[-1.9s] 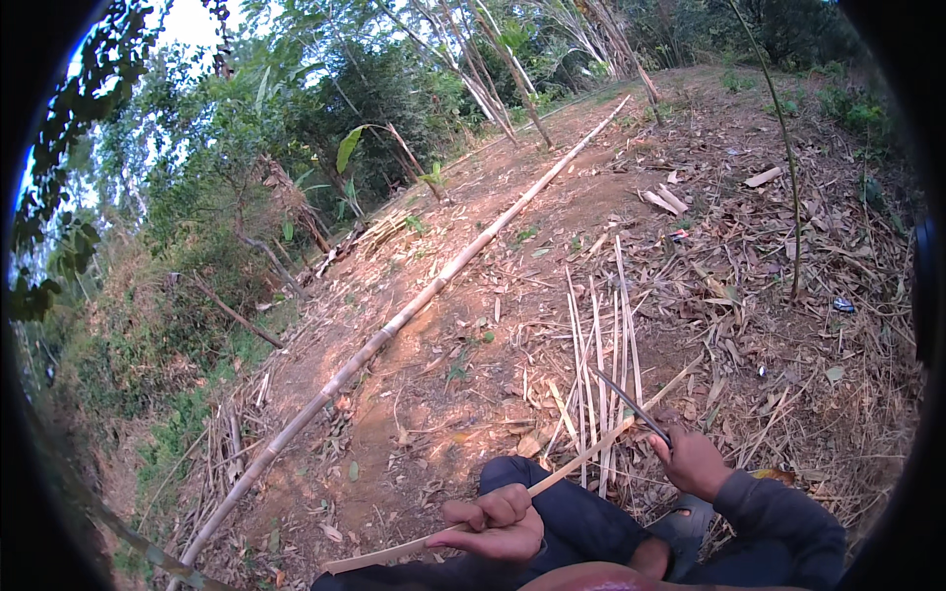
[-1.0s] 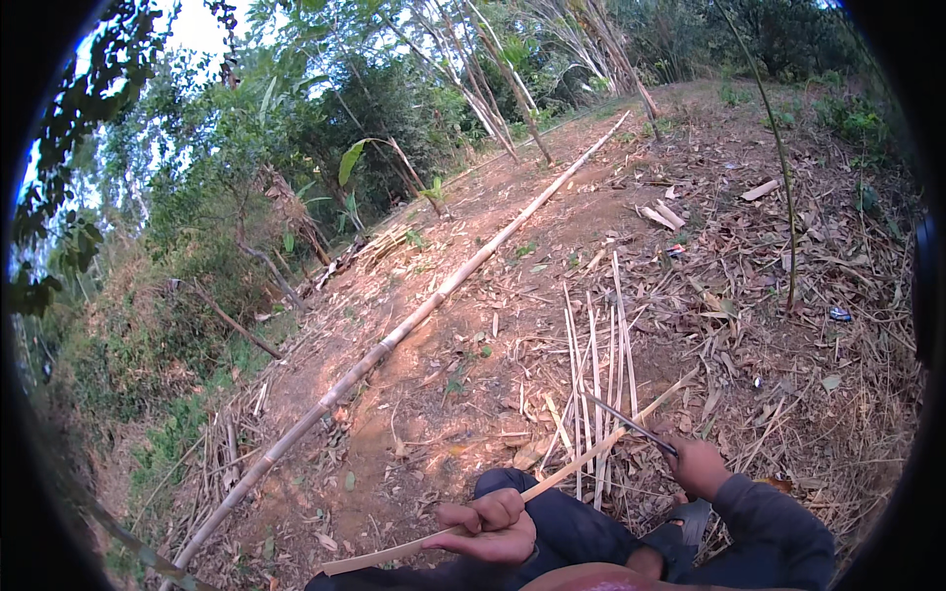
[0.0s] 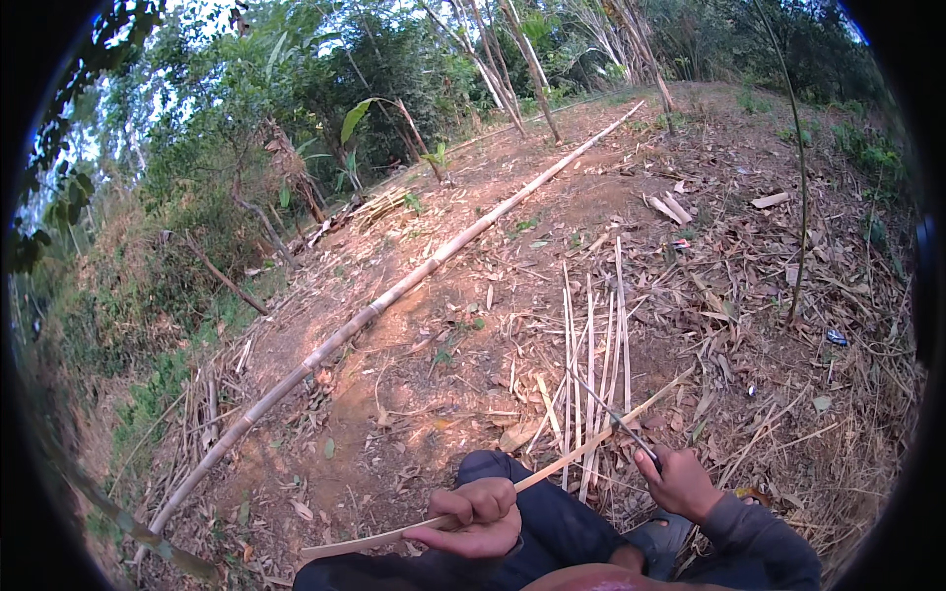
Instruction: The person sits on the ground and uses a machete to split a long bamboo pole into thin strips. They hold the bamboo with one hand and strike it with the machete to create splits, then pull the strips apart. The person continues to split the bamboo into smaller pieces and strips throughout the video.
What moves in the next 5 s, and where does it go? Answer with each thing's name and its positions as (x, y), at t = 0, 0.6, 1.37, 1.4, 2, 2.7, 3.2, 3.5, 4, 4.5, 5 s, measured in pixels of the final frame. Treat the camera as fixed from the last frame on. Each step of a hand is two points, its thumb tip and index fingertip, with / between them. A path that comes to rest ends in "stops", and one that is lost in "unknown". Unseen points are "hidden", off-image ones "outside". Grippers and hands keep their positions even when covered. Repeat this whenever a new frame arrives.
thin bamboo strip: (532, 479) (534, 474) (521, 462) (522, 457) (529, 461) (546, 469) (560, 475) (567, 470) (568, 479) (516, 443) (526, 449)
machete: (618, 421) (617, 403) (582, 424) (599, 407) (597, 411) (604, 409) (621, 405) (579, 439) (632, 405) (590, 405) (612, 403)
left hand: (405, 532)/(465, 520) (403, 508)/(469, 522) (398, 460)/(450, 483) (398, 459)/(448, 480) (407, 462)/(453, 482) (427, 471)/(474, 491) (441, 480)/(490, 497) (446, 483)/(494, 498) (452, 490)/(499, 504) (341, 441)/(406, 455) (366, 493)/(417, 479)
right hand: (638, 462)/(656, 471) (641, 440)/(656, 457) (617, 454)/(635, 461) (623, 452)/(640, 461) (626, 453)/(645, 458) (628, 453)/(642, 445) (645, 446)/(659, 446) (622, 472)/(643, 463) (650, 444)/(664, 452) (623, 450)/(640, 457) (630, 445)/(644, 455)

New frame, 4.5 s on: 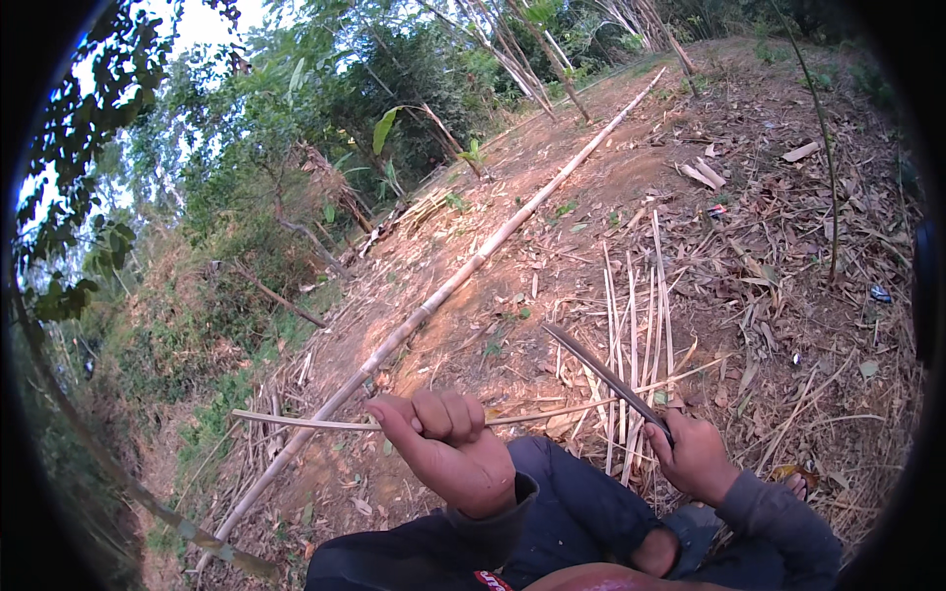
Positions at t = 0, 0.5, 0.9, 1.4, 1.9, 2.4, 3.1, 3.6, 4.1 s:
thin bamboo strip: (517, 420) (533, 427) (531, 446) (538, 443) (537, 442) (536, 441) (534, 445) (536, 444) (538, 456)
machete: (616, 384) (642, 380) (572, 420) (568, 419) (566, 422) (586, 413) (627, 400) (662, 390) (721, 389)
left hand: (361, 420)/(416, 431) (386, 466)/(433, 455) (384, 490)/(433, 478) (395, 490)/(444, 480) unknown
right hand: (651, 429)/(670, 435) (661, 423)/(678, 433) (627, 446)/(654, 448) (623, 442)/(653, 441) (627, 441)/(656, 437) (637, 445)/(661, 437) (676, 429)/(689, 426) (691, 431)/(704, 428) (732, 432)/(743, 435)

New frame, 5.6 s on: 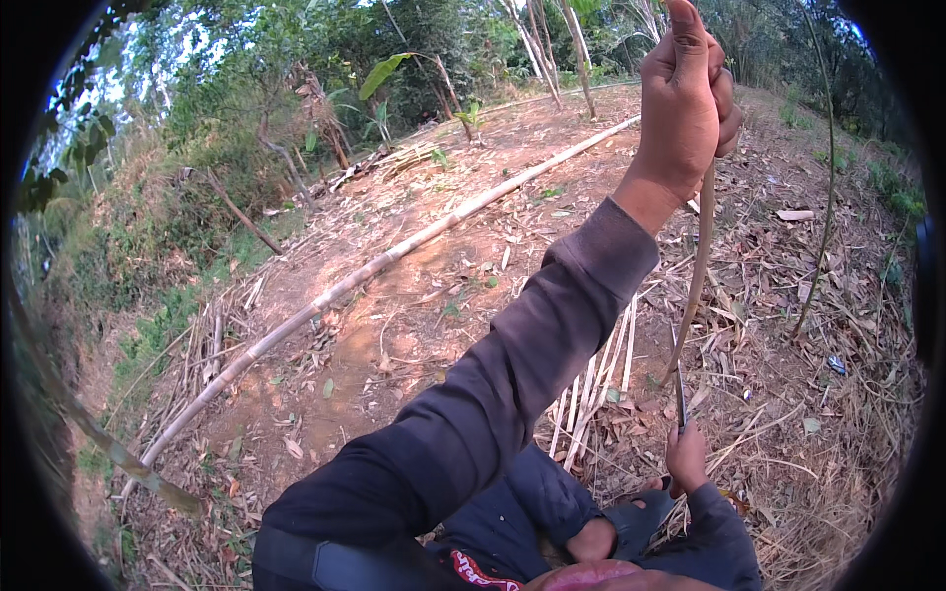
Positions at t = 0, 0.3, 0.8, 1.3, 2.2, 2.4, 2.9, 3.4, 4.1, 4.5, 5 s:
thin bamboo strip: (707, 222) (700, 207) (668, 187) (656, 190) (595, 173) (594, 175) (596, 177) (605, 201) (620, 195) (607, 201) (593, 199)
machete: (680, 387) (696, 346) (672, 376) (671, 396) (673, 403) (669, 398) (676, 413) (672, 327) (671, 298) (660, 343) (670, 388)
left hand: outside/(702, 71) (671, 3)/(695, 64) (600, 7)/(633, 58) (575, 11)/(611, 63) (508, 35)/(545, 73) (501, 40)/(538, 75) (503, 37)/(539, 73) (510, 32)/(541, 69) (529, 23)/(563, 64) (509, 33)/(543, 73) (491, 39)/(528, 77)
right hand: (676, 420)/(681, 425) (684, 401)/(686, 395) (668, 418)/(674, 422) (666, 433)/(675, 434) (678, 439)/(685, 431) (675, 439)/(682, 434) (676, 445)/(686, 431) (673, 402)/(686, 384) (675, 382)/(676, 381) (669, 396)/(671, 413) (672, 424)/(671, 442)

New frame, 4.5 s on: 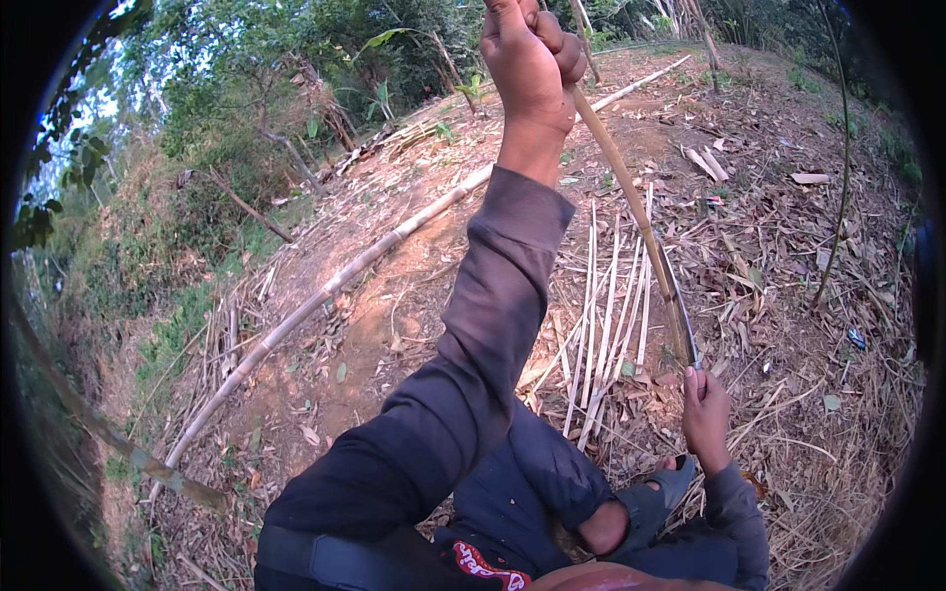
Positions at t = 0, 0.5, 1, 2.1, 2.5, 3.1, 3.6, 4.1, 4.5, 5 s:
thin bamboo strip: (613, 157) (597, 155) (599, 161) (609, 156) (589, 161) (591, 151) (591, 131) (461, 296) (463, 431) (469, 436)
machete: (681, 315) (692, 362) (680, 308) (689, 324) (686, 351) (669, 305) (665, 255) (611, 315) (517, 406) (512, 419)
left hand: outside/(527, 19) outside/(510, 25) outside/(515, 31) outside/(531, 28) (452, 4)/(511, 43) (448, 4)/(507, 51) outside/(521, 46) (302, 253)/(380, 279) (269, 439)/(341, 454) (277, 455)/(347, 464)
right hand: (691, 373)/(693, 390) (695, 401)/(693, 420) (692, 371)/(692, 389) (694, 382)/(697, 405) (689, 388)/(688, 412) (682, 374)/(683, 396) (693, 335)/(694, 371) (646, 383)/(662, 400) (598, 460)/(633, 457) (597, 471)/(632, 467)

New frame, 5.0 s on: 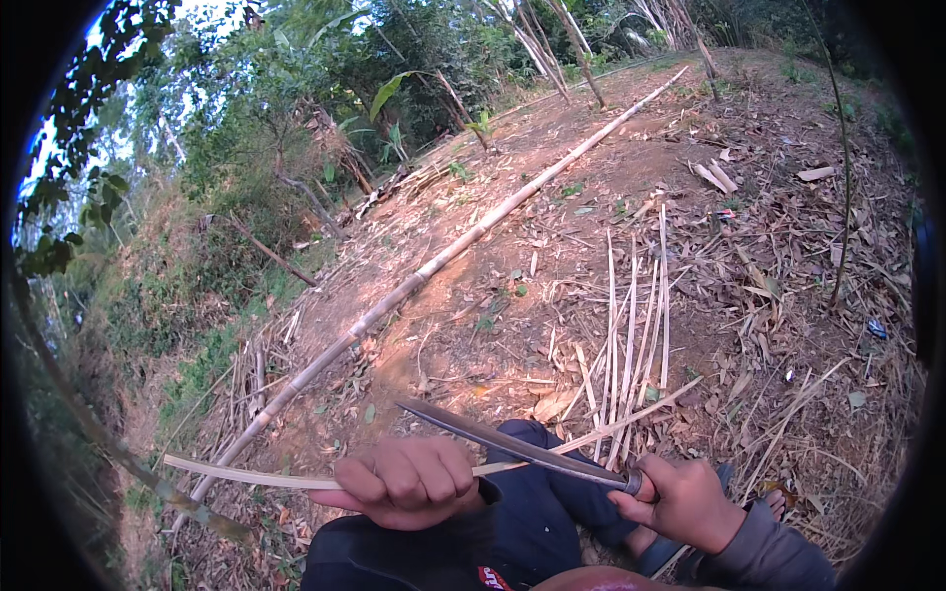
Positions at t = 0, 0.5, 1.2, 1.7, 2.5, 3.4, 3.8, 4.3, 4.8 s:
thin bamboo strip: (488, 468) (489, 458) (487, 459) (492, 453) (496, 461) (495, 450) (489, 453) stops
machete: (532, 452) (585, 418) (528, 448) (584, 418) (625, 405) (616, 410) (616, 401) stops
left hand: (308, 489)/(374, 497) (306, 479)/(367, 482) (312, 488)/(370, 488) (312, 477)/(370, 476) (312, 490)/(369, 487) (315, 478)/(371, 477) stops
right hand: (616, 495)/(651, 489) (624, 472)/(658, 471) (614, 488)/(654, 478) (634, 471)/(665, 464) (655, 452)/(678, 455) (656, 466)/(680, 464) (645, 454)/(668, 455) (652, 454)/(678, 458) (655, 456)/(680, 459)

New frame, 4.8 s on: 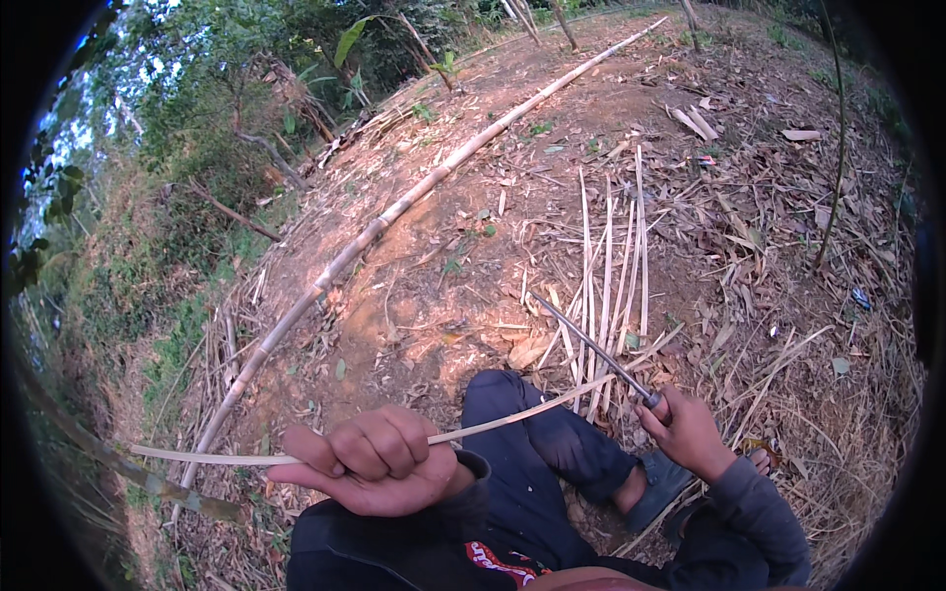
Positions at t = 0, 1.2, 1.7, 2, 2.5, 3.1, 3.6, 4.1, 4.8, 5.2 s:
thin bamboo strip: (461, 433) (462, 434) (464, 434) (465, 435) (465, 432) (466, 428) (460, 429) (454, 430) (443, 414) (471, 441)
machete: (603, 355) (615, 357) (615, 357) (616, 355) (633, 352) (635, 351) (505, 217) (544, 358) (540, 371) (597, 352)
right hand: (642, 414)/(667, 416) (648, 413)/(660, 401) (647, 409)/(663, 410) (649, 407)/(665, 409) (656, 403)/(674, 412) (659, 402)/(677, 411) (562, 289)/(601, 312) (599, 417)/(614, 417) (597, 418)/(617, 413) (624, 406)/(642, 411)

